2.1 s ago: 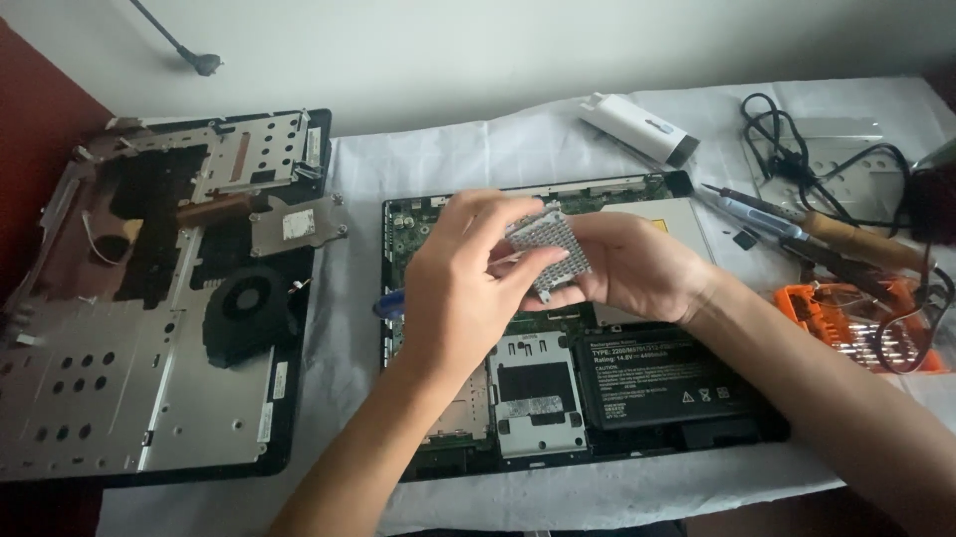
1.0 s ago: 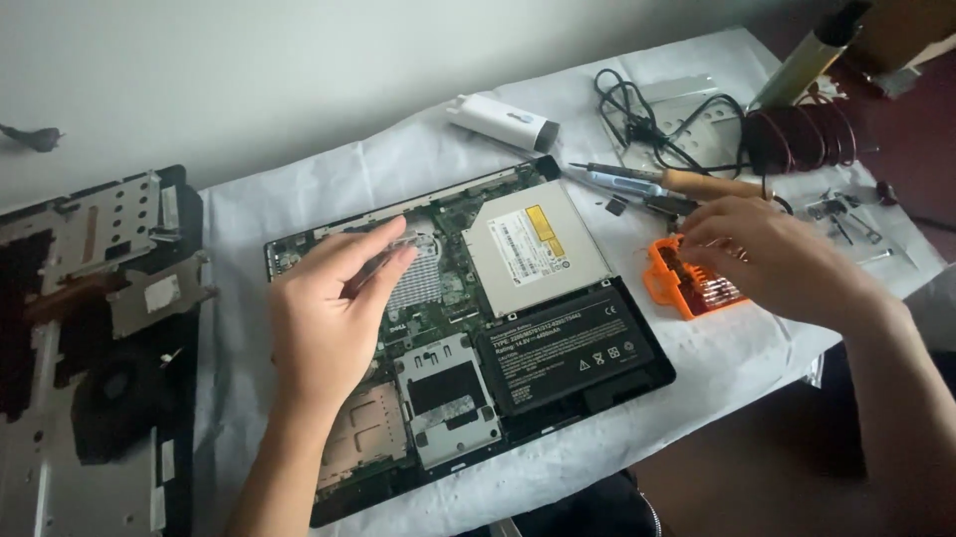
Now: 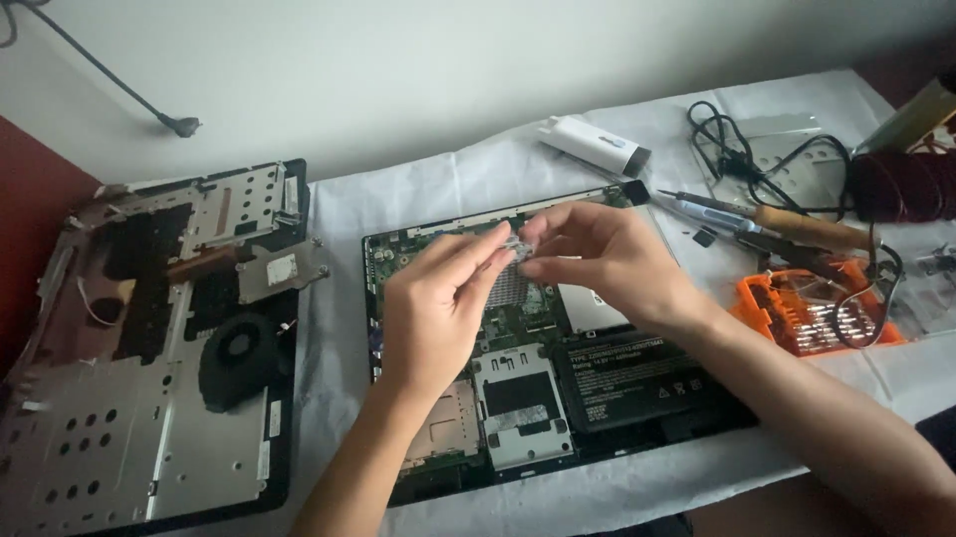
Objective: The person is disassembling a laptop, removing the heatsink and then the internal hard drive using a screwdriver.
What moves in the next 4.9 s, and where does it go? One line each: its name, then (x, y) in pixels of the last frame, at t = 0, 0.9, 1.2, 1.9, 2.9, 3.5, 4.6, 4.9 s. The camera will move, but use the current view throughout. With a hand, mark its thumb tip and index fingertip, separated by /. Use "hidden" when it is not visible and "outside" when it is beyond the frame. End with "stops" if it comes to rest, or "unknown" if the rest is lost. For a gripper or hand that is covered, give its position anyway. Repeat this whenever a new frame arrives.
silver finned heatsink: (506, 276) (512, 253) (508, 252) (514, 252) (518, 253) (521, 255) (518, 272) (516, 271)
left hand: (506, 252)/(510, 219) (509, 253)/(502, 224) (509, 252)/(499, 221) (512, 253)/(505, 224) (515, 257)/(508, 227) (518, 257)/(508, 227) (524, 263)/(514, 241) (520, 260)/(513, 240)
right hand: (528, 272)/(525, 242) (538, 264)/(540, 247) (527, 263)/(530, 242) (532, 259)/(544, 238) (537, 259)/(554, 238) (543, 253)/(553, 229) (704, 269)/(703, 241) (790, 298)/(785, 283)

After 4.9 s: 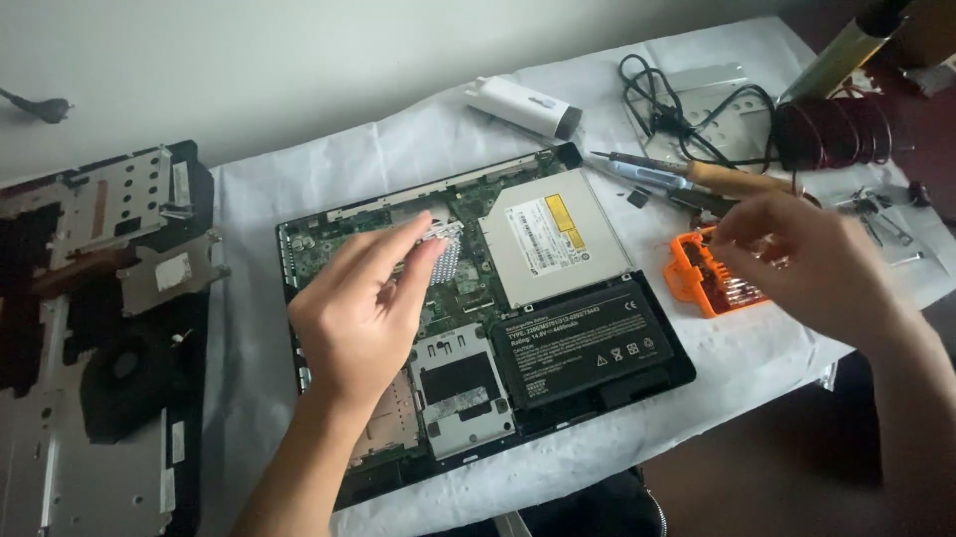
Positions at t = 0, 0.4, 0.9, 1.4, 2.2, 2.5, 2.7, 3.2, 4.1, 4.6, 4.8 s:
silver finned heatsink: (439, 252) (423, 243) (410, 236) (188, 331) (83, 457) stops
blue and grey screwdriver: hidden hidden hidden (350, 187) (295, 177) (290, 174) (307, 255) (317, 257) (419, 164) (427, 170) (425, 175)
left hand: (437, 242)/(425, 220) (399, 227)/(385, 209) (370, 229)/(355, 208) (352, 206)/(363, 182) (306, 195)/(324, 165) (301, 190)/(318, 164) (329, 195)/(339, 162) (412, 257)/(440, 242) (435, 201)/(439, 177) (430, 203)/(447, 180) (430, 205)/(447, 185)
right hand: (721, 253)/(716, 239) (696, 255)/(693, 244) (432, 280)/(422, 263) (205, 350)/(190, 347) (270, 301)/(237, 279) (530, 206)/(527, 178) (503, 234)/(486, 210) (437, 258)/(430, 238) (444, 247)/(431, 246) stops

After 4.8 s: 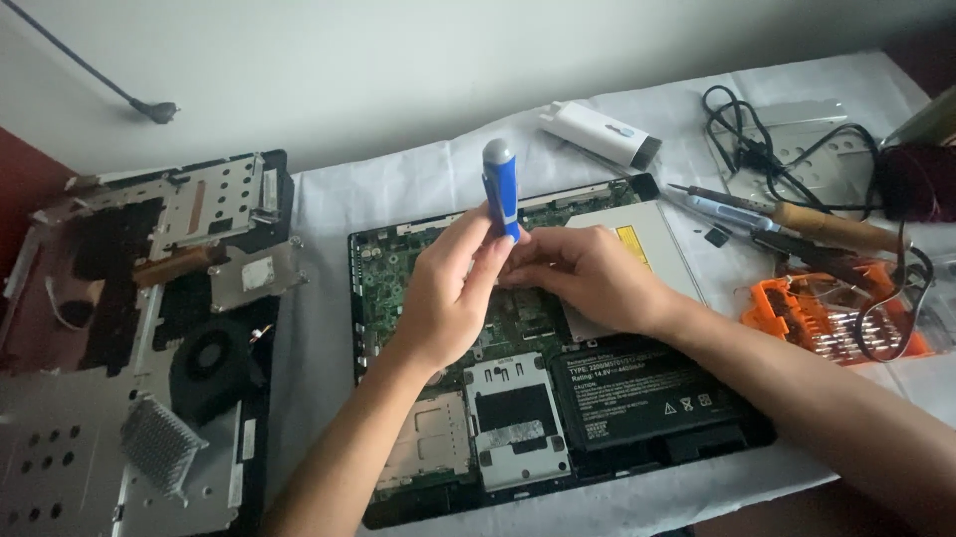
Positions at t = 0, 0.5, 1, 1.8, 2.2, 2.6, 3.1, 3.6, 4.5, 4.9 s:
blue and grey screwdriver: (503, 203) (510, 217) (524, 216) (516, 211) (521, 220) (513, 218) (517, 215) (516, 213) (506, 213) (498, 210)
left hand: (506, 234)/(523, 215) (525, 252)/(512, 235) (521, 242)/(535, 212) (522, 248)/(525, 218) (543, 267)/(528, 238) (529, 263)/(525, 244) (529, 266)/(521, 262) (527, 263)/(523, 258) (521, 259)/(514, 254) (517, 257)/(512, 252)
right hand: (511, 275)/(499, 274) (518, 279)/(506, 276) (513, 276)/(505, 271) (520, 278)/(505, 278) (515, 265)/(515, 260) (518, 259)/(504, 267) (514, 272)/(507, 280) (517, 275)/(509, 281) (524, 285)/(517, 284) (518, 284)/(516, 285)

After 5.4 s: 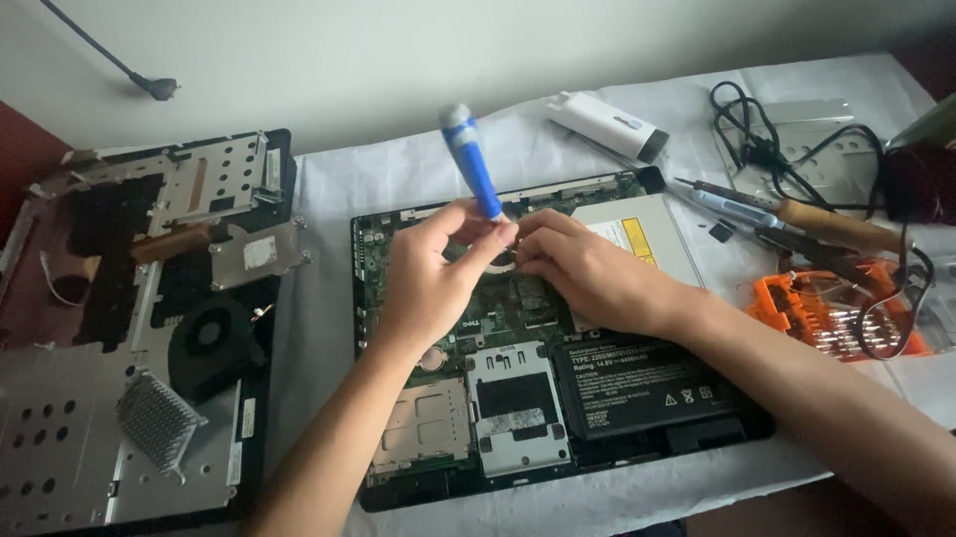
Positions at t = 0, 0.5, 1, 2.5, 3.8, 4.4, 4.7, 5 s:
blue and grey screwdriver: (476, 176) (461, 179) (461, 182) (542, 224) (556, 229) (557, 217) stops
left hand: (515, 226)/(513, 226) (510, 228)/(511, 224) (510, 229)/(513, 227) (543, 274)/(559, 246) (558, 280)/(559, 283) (568, 276)/(547, 276) (573, 276)/(549, 279) (574, 271)/(561, 281)
right hand: (526, 266)/(519, 269) (672, 255)/(638, 259) (822, 302)/(787, 295) (535, 270)/(540, 226) (563, 250)/(530, 223) (541, 274)/(533, 240) stops

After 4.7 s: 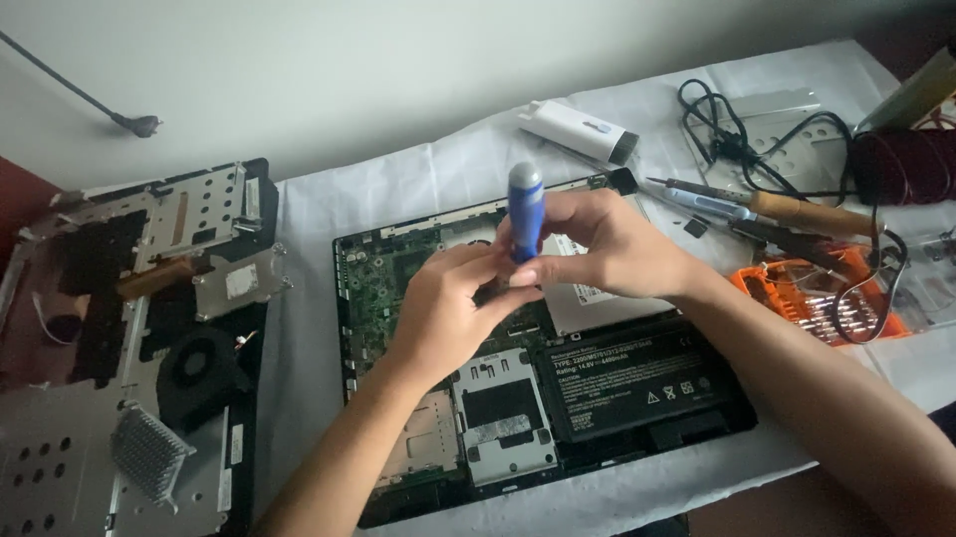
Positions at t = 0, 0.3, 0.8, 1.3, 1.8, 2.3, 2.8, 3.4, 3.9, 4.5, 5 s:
blue and grey screwdriver: (526, 227) (523, 226) (491, 219) (416, 197) (453, 157) (479, 160) (502, 160) (495, 160) (496, 163) (485, 171) (492, 174)
left hand: (546, 282)/(524, 287) (546, 278)/(535, 288) (533, 275)/(530, 286) (480, 241)/(487, 236) (486, 214)/(493, 213) (491, 218)/(499, 214) (500, 219)/(505, 221) (501, 219)/(501, 222) (495, 210)/(496, 218) (505, 211)/(490, 221) (503, 215)/(493, 223)
right hand: (510, 283)/(505, 258) (513, 283)/(503, 258) (517, 284)/(502, 249) (526, 284)/(526, 273) (509, 207)/(500, 190) (480, 210)/(475, 174) (484, 200)/(490, 188) (482, 210)/(494, 170) (479, 215)/(486, 179) (480, 217)/(491, 181) (483, 216)/(489, 200)

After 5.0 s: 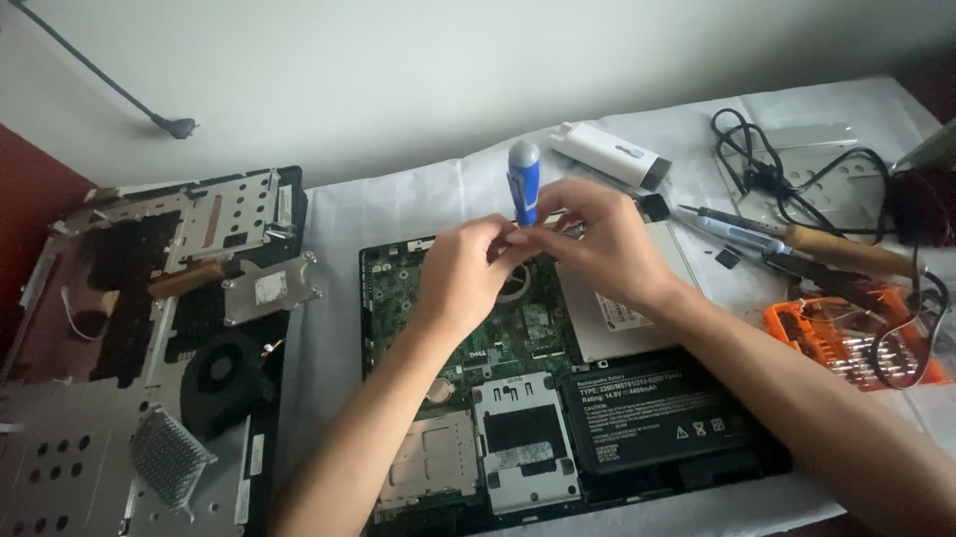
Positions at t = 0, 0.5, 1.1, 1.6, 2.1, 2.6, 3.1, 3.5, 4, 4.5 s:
blue and grey screwdriver: (524, 194) (514, 177) (459, 166) (468, 211) (468, 202) (466, 207) (458, 179) stops
left hand: (532, 236)/(521, 243) (529, 234)/(527, 231) (510, 222)/(503, 223) (506, 226)/(507, 226) (505, 227)/(507, 224) (506, 230)/(505, 228) (506, 230)/(507, 237) stops
right hand: (515, 236)/(521, 220) (521, 221)/(514, 220) (533, 223)/(536, 217) (526, 255)/(532, 250) (528, 257)/(536, 253) (534, 239)/(539, 242) (534, 313)/(523, 281) (537, 340)/(521, 295) (531, 338)/(525, 299) (543, 338)/(529, 299)

